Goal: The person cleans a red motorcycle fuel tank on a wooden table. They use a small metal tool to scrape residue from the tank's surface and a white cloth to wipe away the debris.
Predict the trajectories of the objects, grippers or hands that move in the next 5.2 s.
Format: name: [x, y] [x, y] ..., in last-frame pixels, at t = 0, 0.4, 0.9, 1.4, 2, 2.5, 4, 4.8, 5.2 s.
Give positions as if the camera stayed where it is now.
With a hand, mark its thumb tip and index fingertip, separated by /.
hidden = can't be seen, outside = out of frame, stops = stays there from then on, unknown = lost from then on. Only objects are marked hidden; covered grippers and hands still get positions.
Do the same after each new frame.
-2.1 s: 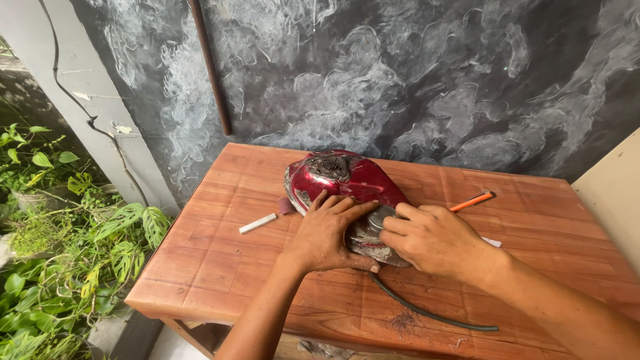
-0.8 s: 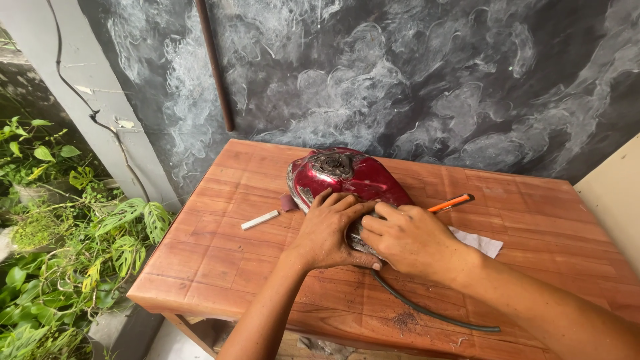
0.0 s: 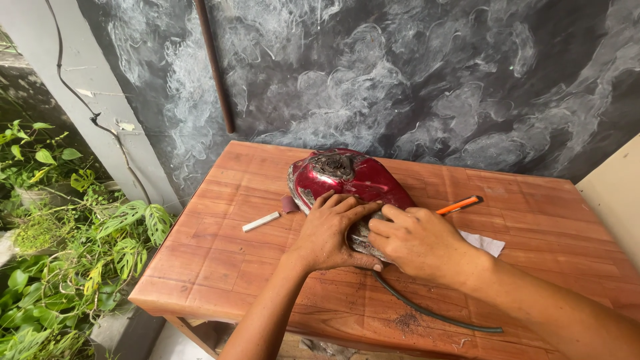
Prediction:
orange utility knife: [447, 209] [454, 208] [435, 204] [439, 205] [450, 206] [451, 199] [441, 207] [486, 218] [456, 204]
left hand: [380, 271]/[376, 206] [381, 271]/[377, 206] [380, 268]/[374, 208] [380, 271]/[375, 206] [381, 271]/[376, 207] [381, 271]/[377, 206] [371, 270]/[373, 206] [409, 277]/[384, 206] [376, 281]/[372, 211]
right hand: [386, 245]/[381, 242] [389, 246]/[388, 243] [375, 241]/[372, 240] [384, 242]/[378, 242] [383, 246]/[388, 246] [389, 242]/[394, 243] [373, 244]/[368, 241] [423, 259]/[411, 262] [388, 234]/[384, 239]

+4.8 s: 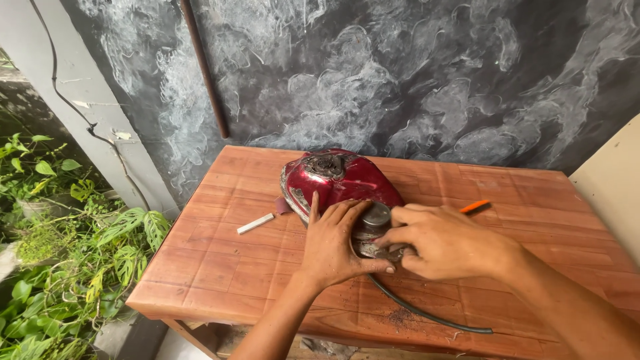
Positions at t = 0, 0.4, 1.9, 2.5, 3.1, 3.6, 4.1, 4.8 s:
orange utility knife: [467, 209] [438, 196] [427, 199] [441, 203] [430, 207] [445, 220] [388, 247] [464, 259]
left hand: [395, 270]/[370, 202] [363, 276]/[358, 207] [367, 277]/[358, 207] [367, 278]/[359, 209] stops
right hand: [407, 252]/[397, 256] [372, 229]/[370, 235] [359, 237]/[367, 238] [371, 240]/[380, 242] [363, 241]/[370, 245] [379, 240]/[372, 245] [404, 256]/[379, 243] [384, 258]/[367, 242]

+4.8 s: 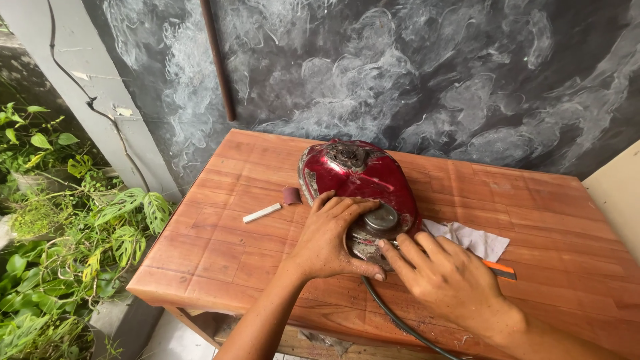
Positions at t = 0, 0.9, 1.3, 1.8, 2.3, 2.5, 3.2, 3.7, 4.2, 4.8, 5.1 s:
orange utility knife: [490, 267] [491, 258] [484, 257] [509, 253] [495, 258] [496, 260] [501, 256] [500, 266] [501, 252] [505, 246] [508, 241]
left hand: [382, 283]/[378, 203] [386, 282]/[382, 199] [379, 271]/[376, 217] [383, 268]/[386, 214] [383, 263]/[383, 238] [382, 264]/[382, 240] [384, 263]/[377, 241] [383, 262]/[383, 240] [383, 261]/[385, 239] stops
right hand: [403, 260]/[385, 241] [399, 242]/[384, 225] [393, 247]/[385, 232] [429, 247]/[399, 231] [415, 246]/[395, 235] [419, 250]/[396, 237] [414, 252]/[392, 236] [427, 256]/[397, 238] [428, 249]/[397, 236] [415, 249]/[406, 250] [420, 245]/[409, 244]

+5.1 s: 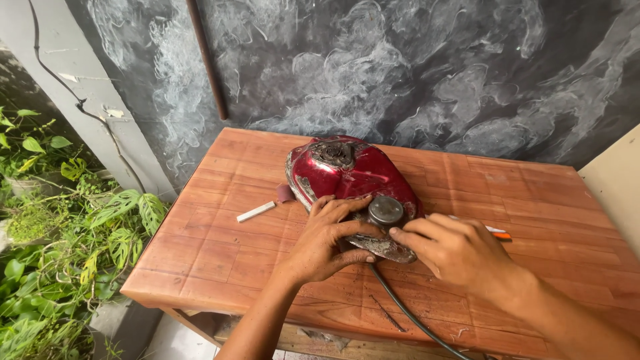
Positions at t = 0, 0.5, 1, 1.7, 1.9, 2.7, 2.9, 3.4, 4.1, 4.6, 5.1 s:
orange utility knife: [499, 235] [496, 215] [517, 217] [522, 222] [516, 218] [527, 220] [528, 224] [551, 233] [508, 228] [467, 271] [492, 292]
left hand: [378, 259]/[380, 234] [388, 270]/[377, 230] [392, 264]/[383, 232] [389, 263]/[380, 234] [387, 264]/[382, 232] [386, 263]/[384, 234] [386, 263]/[384, 233] [389, 268]/[382, 228] [388, 278]/[379, 201] [388, 279]/[383, 202] [345, 208]/[368, 194]
right hand: [411, 241]/[401, 241] [412, 235]/[402, 232] [403, 237]/[394, 232] [406, 241]/[401, 236] [404, 236]/[397, 234] [408, 238]/[405, 244] [410, 238]/[406, 238] [417, 240]/[407, 236] [390, 276]/[379, 251] [450, 286]/[440, 269] [468, 217]/[460, 200]

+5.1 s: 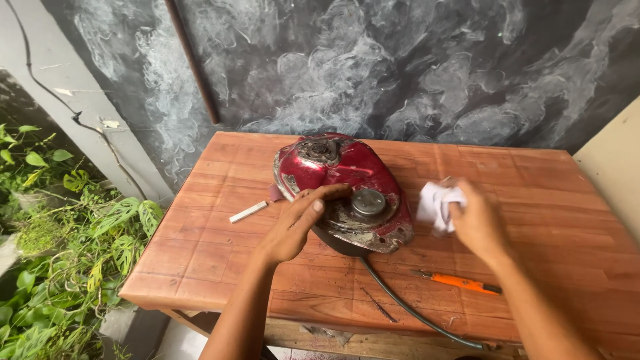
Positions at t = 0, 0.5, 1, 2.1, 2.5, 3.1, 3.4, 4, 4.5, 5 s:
red motorcycle fuel tank: [344, 184] [337, 177] [335, 177] [339, 182] [336, 183] [324, 176] [320, 176] [319, 181] [328, 183] [333, 182]
orange utility knife: [458, 282] [458, 282] [458, 282] [458, 282] [397, 208] [281, 192] [254, 191] [253, 200] [334, 206] [394, 201]
white cloth: [440, 205] [361, 211] [373, 226] [432, 236] [429, 266] stops
left hand: [321, 201]/[347, 186] [306, 195]/[343, 181] [328, 193]/[355, 186] [347, 257]/[361, 193] [348, 252]/[354, 195] [319, 230]/[322, 204] [317, 227]/[320, 202] [322, 233]/[321, 204] [359, 252]/[352, 199] [360, 251]/[355, 199]
right hand: [454, 204]/[445, 188] [347, 253]/[334, 241] [405, 226]/[378, 207] [450, 273]/[433, 251] [446, 220]/[438, 202] [313, 215]/[323, 214] [317, 216]/[329, 218] [336, 226]/[348, 229] [357, 237]/[366, 237] [379, 244]/[383, 244]

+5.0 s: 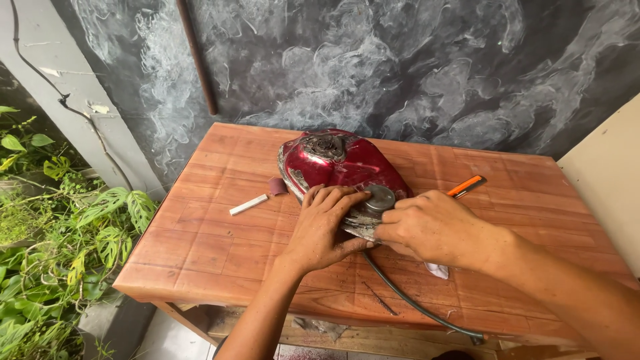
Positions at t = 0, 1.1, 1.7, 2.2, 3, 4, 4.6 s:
orange utility knife: [457, 190] [470, 190] [436, 186] [468, 188] [479, 183] [466, 183] [460, 186]
left hand: [372, 247]/[368, 196] [372, 245]/[368, 196] [368, 243]/[366, 196] [371, 248]/[367, 195] [387, 253]/[370, 197] stops
right hand: [391, 240]/[395, 240] [393, 234]/[405, 243] [367, 232]/[373, 229] [396, 237]/[404, 246] [410, 242]/[416, 241] [405, 243]/[406, 245] [393, 235]/[393, 243]

